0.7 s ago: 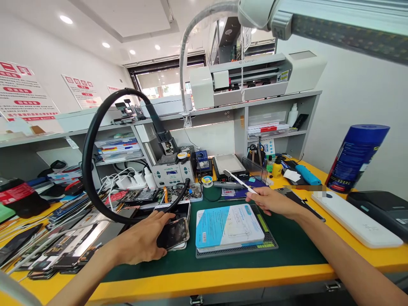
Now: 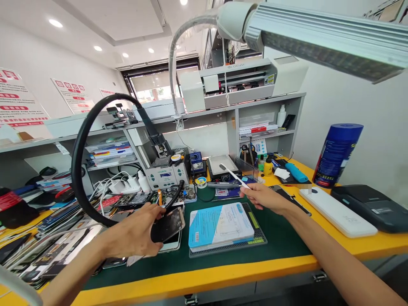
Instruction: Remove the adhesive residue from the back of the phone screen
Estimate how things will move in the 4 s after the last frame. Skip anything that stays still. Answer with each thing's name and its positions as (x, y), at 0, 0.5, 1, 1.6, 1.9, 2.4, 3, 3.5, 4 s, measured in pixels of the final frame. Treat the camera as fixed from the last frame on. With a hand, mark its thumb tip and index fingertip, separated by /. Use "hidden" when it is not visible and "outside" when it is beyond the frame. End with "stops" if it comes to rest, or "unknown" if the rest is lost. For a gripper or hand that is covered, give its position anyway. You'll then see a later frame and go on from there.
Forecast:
white cleaning toothbrush: (237, 178) (227, 174) (231, 173) (225, 181) (228, 180) (225, 183) (220, 184) (218, 186) (224, 178)
phone screen with adhesive residue: (168, 225) (213, 205) (208, 182) (203, 185) (207, 189) stops
left hand: (163, 240)/(166, 217) (210, 215)/(214, 195) (194, 179)/(195, 179) (207, 193)/(212, 194) (210, 196)/(214, 195) (212, 197)/(217, 198) stops
right hand: (238, 190)/(240, 196) (222, 195)/(226, 201) (223, 190)/(227, 196) (219, 197)/(224, 207) (219, 197)/(222, 203) (220, 199)/(228, 206) (222, 201)/(230, 206) (221, 197)/(233, 206) (223, 190)/(231, 204)

